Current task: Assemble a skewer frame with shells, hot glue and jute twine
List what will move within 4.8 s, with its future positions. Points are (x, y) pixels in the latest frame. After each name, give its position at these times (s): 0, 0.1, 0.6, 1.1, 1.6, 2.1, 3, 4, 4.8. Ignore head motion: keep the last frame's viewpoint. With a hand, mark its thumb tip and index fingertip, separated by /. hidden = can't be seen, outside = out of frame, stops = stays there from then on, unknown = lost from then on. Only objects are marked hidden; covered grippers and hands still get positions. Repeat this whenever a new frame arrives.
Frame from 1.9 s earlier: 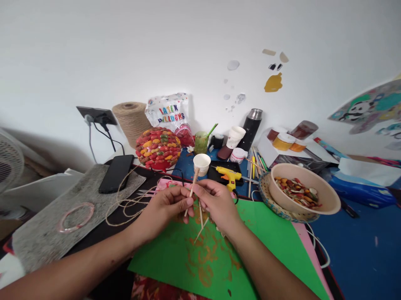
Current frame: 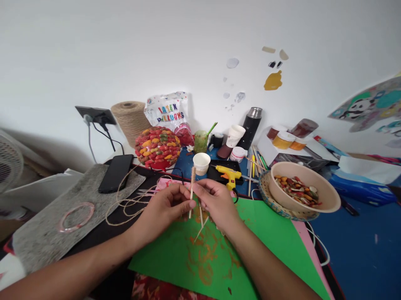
left hand: (200, 202)/(189, 201) (200, 202)/(190, 204) (199, 199)/(193, 202) (195, 197)/(191, 209) (198, 198)/(190, 205) (198, 198)/(193, 200) (198, 198)/(193, 203) (199, 201)/(189, 207) (199, 200)/(192, 203)

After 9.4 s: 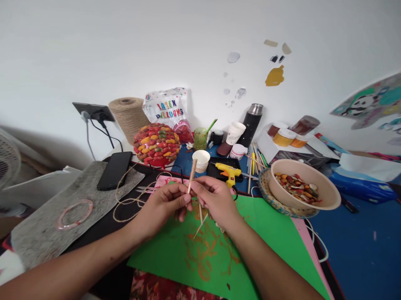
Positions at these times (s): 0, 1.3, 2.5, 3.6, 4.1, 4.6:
left hand: (197, 197)/(192, 202) (198, 197)/(188, 202) (195, 193)/(191, 201) (193, 194)/(189, 204) (196, 195)/(189, 203) (193, 194)/(189, 210)

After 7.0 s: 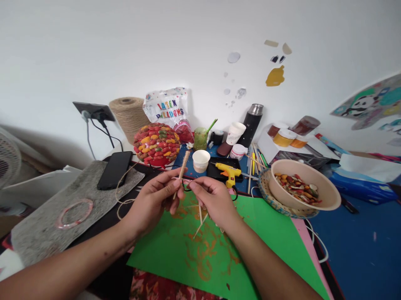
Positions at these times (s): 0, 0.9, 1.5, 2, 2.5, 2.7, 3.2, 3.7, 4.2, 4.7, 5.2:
twine-wrapped wooden skewer: (180, 175) (187, 184) (185, 182) (187, 184) (185, 182) (185, 182) (185, 182) (181, 180) (183, 180) (184, 180) (181, 177)
left hand: (182, 181)/(188, 171) (189, 189)/(194, 190) (187, 187)/(194, 187) (188, 190)/(194, 189) (187, 187)/(193, 186) (187, 187)/(194, 187) (187, 185)/(192, 179) (187, 183)/(188, 185) (186, 182)/(190, 184) (186, 181)/(185, 191) (184, 177)/(184, 185)
right hand: (188, 182)/(188, 189) (185, 184)/(188, 193) (186, 184)/(187, 189) (190, 180)/(189, 189) (186, 183)/(186, 189) (186, 184)/(187, 190) (188, 183)/(186, 190) (187, 185)/(186, 191) (188, 186)/(187, 192) (185, 188)/(183, 192) (196, 175)/(193, 182)

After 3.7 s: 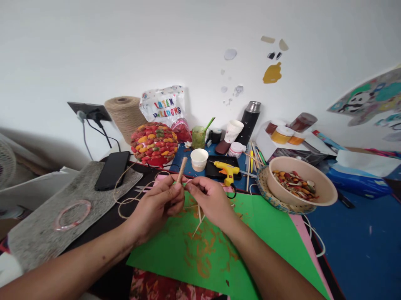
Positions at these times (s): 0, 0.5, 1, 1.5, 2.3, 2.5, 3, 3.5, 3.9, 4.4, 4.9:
twine-wrapped wooden skewer: (179, 179) (181, 179) (182, 179) (179, 176) (176, 173) (178, 176) (178, 180) (180, 180) (180, 178) (183, 174) (196, 162)
loose jute twine strand: (125, 200) (125, 200) (126, 200) (127, 200) (162, 205) (167, 206) (165, 201) (118, 183) (117, 183) (115, 184) (123, 179)
left hand: (185, 182)/(186, 184) (184, 181)/(189, 182) (184, 180)/(183, 190) (182, 176)/(182, 184) (177, 175)/(174, 177) (180, 178)/(177, 182) (181, 181)/(178, 186) (182, 177)/(178, 183) (183, 179)/(183, 178) (185, 174)/(189, 176) (200, 161)/(202, 164)
right hand: (186, 184)/(185, 190) (186, 185)/(186, 191) (184, 187)/(181, 191) (194, 174)/(191, 181) (204, 167)/(195, 176) (205, 167)/(197, 174) (192, 178)/(190, 182) (184, 187)/(185, 187) (185, 184)/(184, 188) (189, 179)/(187, 190) (203, 168)/(195, 182)

